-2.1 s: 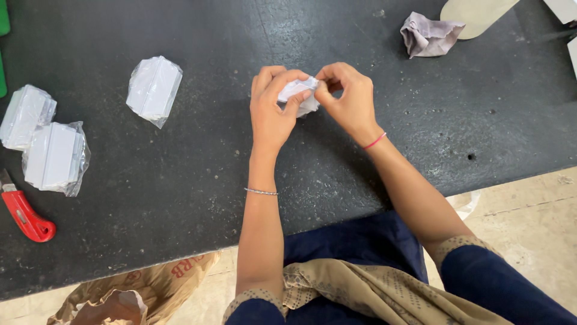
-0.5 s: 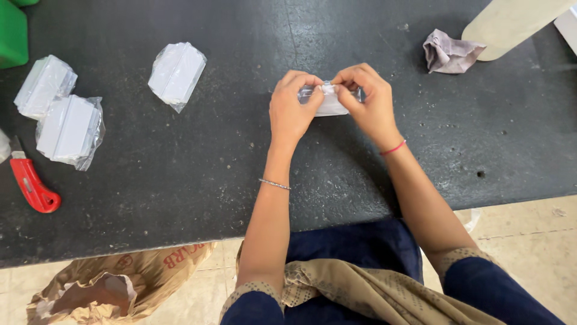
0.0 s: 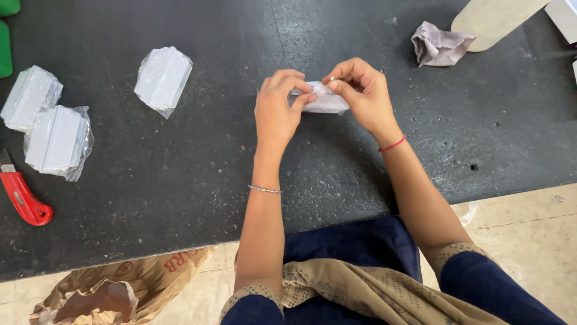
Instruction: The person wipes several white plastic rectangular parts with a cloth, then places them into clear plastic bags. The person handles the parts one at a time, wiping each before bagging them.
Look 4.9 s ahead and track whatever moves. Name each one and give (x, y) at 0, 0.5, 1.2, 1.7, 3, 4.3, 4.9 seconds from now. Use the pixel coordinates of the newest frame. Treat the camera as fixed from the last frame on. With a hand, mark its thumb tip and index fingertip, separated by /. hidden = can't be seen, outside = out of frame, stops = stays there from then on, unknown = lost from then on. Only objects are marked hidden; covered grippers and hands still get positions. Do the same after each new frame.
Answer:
clear plastic bag: (323, 98) (326, 105) (319, 96) (313, 101) (307, 101) (311, 119) (316, 132)
white plastic rectangular part: (323, 95) (328, 102) (323, 94) (318, 97) (310, 101) (321, 119) (314, 138)
white plastic rectangular part: (323, 107) (321, 111) (314, 103) (308, 110) (298, 109) (300, 130) (301, 151)
left hand: (312, 96)/(305, 90) (309, 90)/(309, 86) (302, 85)/(298, 81) (303, 81)/(300, 81) (293, 74)/(303, 76) (300, 104)/(293, 98) (308, 100)/(293, 109)
right hand: (331, 83)/(332, 79) (328, 98)/(324, 85) (333, 79)/(333, 83) (328, 80)/(328, 86) (327, 77)/(326, 78) (333, 97)/(346, 92) (336, 100)/(337, 107)

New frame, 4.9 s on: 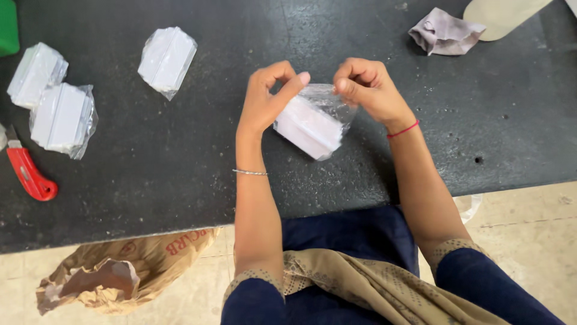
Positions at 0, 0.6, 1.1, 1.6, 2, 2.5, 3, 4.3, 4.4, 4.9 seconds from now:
clear plastic bag: (317, 116) (334, 96) (344, 56) (333, 62) (322, 69) (314, 61) (332, 82) (317, 65) (320, 67) (305, 71)
white plastic rectangular part: (315, 121) (326, 113) (330, 69) (316, 65) (329, 76) (381, 38) stops
white plastic rectangular part: (302, 135) (310, 126) (310, 76) (293, 66) (292, 74) (279, 71) (307, 84) (315, 67) (318, 68) (319, 79)
left hand: (311, 82)/(295, 91) (307, 67)/(295, 58) (317, 64)/(311, 56) (300, 56)/(301, 51) (295, 55)/(293, 48) (253, 50)/(272, 47) (290, 52)/(305, 53) (280, 27)/(280, 33) (284, 25)/(285, 32) (255, 45)/(259, 49)
right hand: (340, 83)/(340, 91) (338, 105)/(331, 70) (350, 76)/(357, 18) (349, 65)/(348, 52) (342, 73)/(344, 60) (388, 44)/(413, 24) (328, 79)/(326, 60) (316, 76)/(317, 76) (318, 69)/(319, 67) (355, 48)/(345, 56)

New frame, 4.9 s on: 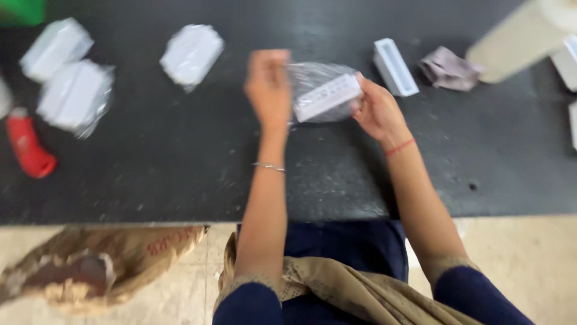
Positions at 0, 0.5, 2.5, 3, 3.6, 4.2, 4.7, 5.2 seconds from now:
clear plastic bag: (317, 88) (271, 77) (481, 136) (503, 253) hidden hidden hidden hidden
white plastic rectangular part: (327, 97) (355, 66) (360, 69) stops
clear plastic bag: (192, 56) (192, 56) (187, 55) (200, 56) (213, 57) (287, 87) (298, 98) (303, 99)
white plastic rectangular part: (200, 59) (200, 59) (197, 56) (206, 60) (217, 64) (294, 86) (298, 97) (303, 98)
white plastic rectangular part: (182, 51) (182, 51) (177, 49) (192, 49) (209, 48) (279, 91) hidden hidden
left hand: (277, 57)/(278, 61) (220, 64)/(228, 71) (192, 61)/(140, 64) unknown
right hand: (365, 75)/(354, 80) (365, 93)/(369, 86) (499, 146)/(494, 142) (519, 252)/(519, 246) outside (316, 78)/(313, 61) (305, 94)/(301, 81) (311, 95)/(307, 83)

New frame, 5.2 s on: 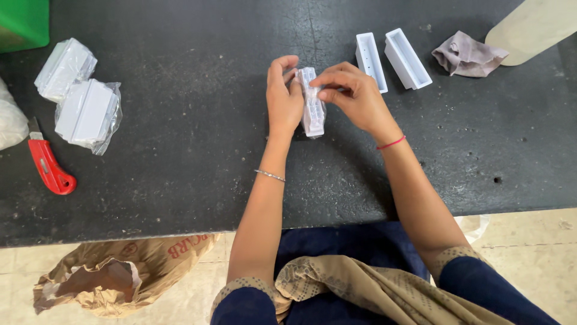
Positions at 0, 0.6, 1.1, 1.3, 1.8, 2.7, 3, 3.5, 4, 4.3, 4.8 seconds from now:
clear plastic bag: (312, 102) (308, 100) (309, 89) (310, 90) (314, 98) (305, 94) (304, 95) (302, 97) (300, 103) (301, 107) (287, 93)
white plastic rectangular part: (311, 100) (308, 98) (313, 79) (312, 78) (313, 94) (305, 92) (304, 93) (303, 96) (301, 101) (302, 105) (285, 93)
left hand: (295, 80)/(293, 57) (313, 96)/(310, 86) (314, 97)/(308, 91) (312, 103)/(307, 98) (318, 102)/(322, 81) (300, 82)/(302, 76) (303, 91)/(306, 89) (296, 85)/(304, 79) (293, 93)/(296, 86) (293, 91)/(288, 87) (267, 74)/(262, 74)
right hand: (319, 96)/(315, 84) (320, 95)/(320, 88) (319, 96)/(319, 90) (323, 89)/(321, 88) (334, 81)/(333, 84) (314, 92)/(319, 82) (313, 88)/(318, 80) (312, 91)/(318, 90) (305, 103)/(309, 106) (307, 103)/(308, 108) (310, 95)/(314, 104)

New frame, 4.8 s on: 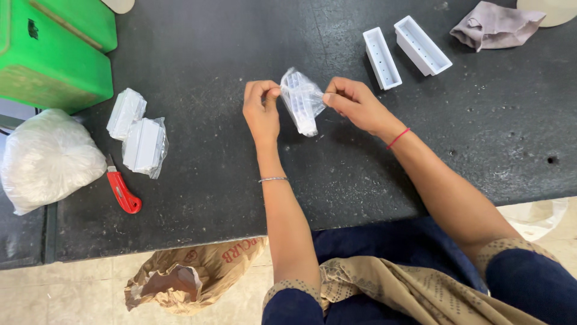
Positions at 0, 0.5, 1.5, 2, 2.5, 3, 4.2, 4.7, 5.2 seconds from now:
clear plastic bag: (302, 100) (306, 108) (310, 110) (318, 96) (316, 96) (310, 87) (312, 87) (305, 94) (314, 82)
white plastic rectangular part: (300, 100) (304, 106) (307, 110) (309, 97) (315, 99) (311, 91) (313, 97) stops
left hand: (281, 86)/(278, 87) (297, 103)/(291, 93) (300, 89)/(297, 88) (325, 103)/(309, 87) (310, 91)/(303, 89) (281, 79)/(279, 81) (281, 76)/(278, 71) (293, 75)/(287, 72) (280, 69)/(273, 62)
right hand: (323, 98)/(329, 107) (322, 104)/(327, 97) (321, 110)/(325, 95) (329, 87)/(332, 92) (327, 99)/(327, 88) (336, 81)/(341, 80) (351, 83)/(341, 77) (324, 83)/(308, 83) (324, 106)/(303, 79)

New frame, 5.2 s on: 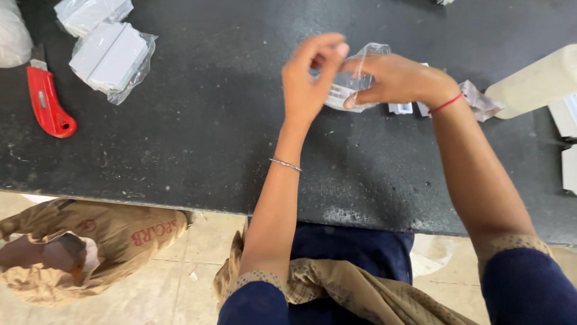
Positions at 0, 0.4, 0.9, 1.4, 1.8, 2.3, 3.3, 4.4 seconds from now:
clear plastic bag: (357, 79) (361, 53) (359, 67) (313, 60) (309, 59) (336, 68) (358, 100) (313, 80)
white plastic rectangular part: (343, 94) (352, 62) (349, 74) (398, 66) (368, 91) (385, 85) (384, 67) (384, 67)
white plastic rectangular part: (336, 102) (333, 70) (328, 75) (288, 73) (287, 78) (309, 79) (335, 101) (357, 87)
left hand: (338, 51)/(332, 42) (308, 45)/(322, 40) (328, 50)/(330, 51) (267, 49)/(278, 50) (264, 57)/(275, 53) (284, 56)/(295, 51) (345, 64)/(349, 66) (270, 49)/(272, 56)
right hand: (352, 106)/(339, 73) (382, 39)/(361, 21) (351, 60)/(356, 46) (415, 69)/(440, 47) (370, 104)/(384, 109) (397, 75)/(407, 69) (350, 87)/(353, 80) (384, 86)/(381, 80)

